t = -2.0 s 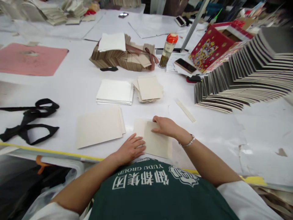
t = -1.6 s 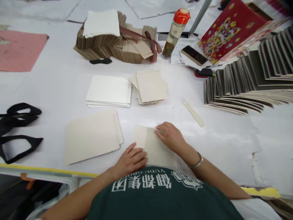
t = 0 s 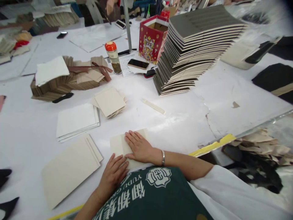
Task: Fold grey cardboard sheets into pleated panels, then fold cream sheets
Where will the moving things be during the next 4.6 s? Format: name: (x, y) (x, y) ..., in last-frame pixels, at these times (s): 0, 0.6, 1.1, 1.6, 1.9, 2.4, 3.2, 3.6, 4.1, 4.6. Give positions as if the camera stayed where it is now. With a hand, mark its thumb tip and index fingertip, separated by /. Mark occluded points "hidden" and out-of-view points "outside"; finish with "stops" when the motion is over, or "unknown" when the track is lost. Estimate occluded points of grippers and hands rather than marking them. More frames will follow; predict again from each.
cream sheet with attached panel: (128, 149) (132, 147) (132, 144) (135, 150) (138, 149) (140, 155) (158, 135) (175, 130) (200, 122) (200, 122)
left hand: (126, 169)/(129, 163) (135, 151)/(132, 138) (122, 146)/(119, 140) (119, 173)/(118, 157) (123, 172)/(126, 159) (148, 161)/(149, 157) (125, 144)/(123, 136) (93, 173)/(81, 158) (80, 184)/(87, 170) unknown
right hand: (126, 155)/(126, 137) (135, 145)/(132, 132) (141, 146)/(142, 132) (152, 153)/(149, 147) (154, 157)/(155, 153) (153, 163)/(155, 161) (181, 137)/(179, 135) unknown

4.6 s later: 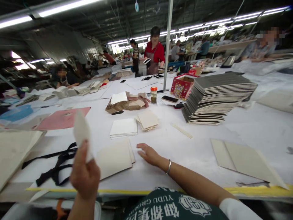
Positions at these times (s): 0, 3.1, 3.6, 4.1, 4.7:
small square cream sheet: (148, 119) (152, 112) (151, 112) (155, 106) (164, 139)
right hand: (141, 153)/(138, 148) (142, 118)/(142, 117) (142, 114)/(142, 114) (157, 98)/(157, 97) (171, 139)/(169, 137)

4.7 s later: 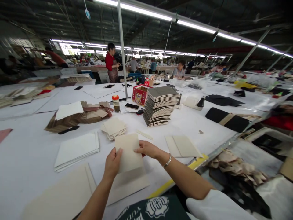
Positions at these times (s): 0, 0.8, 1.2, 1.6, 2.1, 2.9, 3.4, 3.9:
large cream sheet: (128, 182) (128, 176) (123, 175) (121, 177) stops
small square cream sheet: (128, 152) (146, 161) (134, 171) (132, 172) stops
left hand: (122, 148)/(123, 147) (119, 207)/(122, 197) (119, 204)/(120, 196) (118, 213)/(121, 202) (118, 213)/(122, 202) stops
right hand: (134, 150)/(134, 148) (152, 164)/(150, 158) (141, 172)/(139, 167) (138, 172)/(136, 168) stops

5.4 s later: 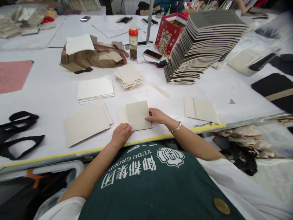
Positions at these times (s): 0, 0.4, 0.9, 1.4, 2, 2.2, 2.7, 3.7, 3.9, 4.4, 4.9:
large cream sheet: (126, 119) (126, 117) (127, 115) (124, 117) (125, 115) (124, 117) (125, 115) (126, 115) (126, 115) (126, 115) (130, 114)
left hand: (133, 130)/(129, 132) (133, 130)/(130, 131) (137, 129)/(132, 130) (144, 125)/(143, 126) (137, 128)/(136, 128) (130, 127)/(128, 121) (131, 128)/(128, 120) (130, 126)/(128, 120) (130, 127)/(128, 121) (130, 128)/(128, 120) (125, 124)/(130, 118)
right hand: (147, 119)/(147, 116) (147, 118)/(149, 116) (146, 118)/(148, 116) (145, 118)/(146, 115) (146, 118)/(148, 116) (146, 119)/(149, 117) (146, 118)/(149, 118) (145, 114)/(150, 118) (146, 117)/(150, 120) (145, 115)/(150, 118) (145, 108)/(148, 114)

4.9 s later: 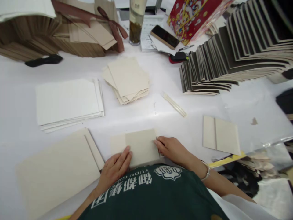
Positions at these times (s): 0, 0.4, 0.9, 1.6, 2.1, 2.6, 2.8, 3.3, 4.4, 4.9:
large cream sheet: (133, 147) (129, 149) (130, 146) (133, 143) (140, 149) (144, 154) (144, 138) (145, 131) (207, 123) (209, 124)
small square cream sheet: (142, 147) (138, 147) (138, 146) (141, 141) (150, 148) (154, 153) (152, 138) (152, 129) (214, 124) (215, 126)
large cream sheet: (57, 177) (57, 177) (57, 177) (57, 177) (57, 177) (57, 177) (57, 177) (57, 177) (57, 177) (58, 170)
left hand: (125, 165)/(132, 154) (127, 167)/(133, 152) (128, 166)/(133, 152) (132, 148)/(126, 139) (147, 195)/(143, 176) (155, 209)/(149, 197) (142, 170)/(141, 154) (140, 154)/(144, 145) (116, 188)/(109, 169) (74, 196)/(76, 179)
right hand: (155, 141)/(158, 148) (156, 139)/(158, 144) (156, 140)/(157, 138) (152, 147)/(158, 129) (178, 162)/(173, 139) unknown

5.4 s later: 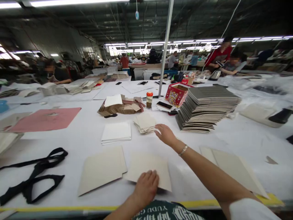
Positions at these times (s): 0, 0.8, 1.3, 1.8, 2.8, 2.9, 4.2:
large cream sheet: (148, 170) (154, 172) (154, 172) (154, 172) (154, 172) (154, 172) (146, 166)
small square cream sheet: (146, 121) (143, 119) (145, 120) (143, 122) (164, 135) (164, 139) (159, 168)
left hand: (154, 188)/(158, 177) (137, 121)/(136, 119) (137, 122)/(136, 119) (138, 121)/(139, 118) (156, 138)/(156, 138) (157, 142)/(157, 142) (142, 195)/(147, 190)
right hand: (155, 131)/(154, 128) (138, 121)/(143, 120) unknown

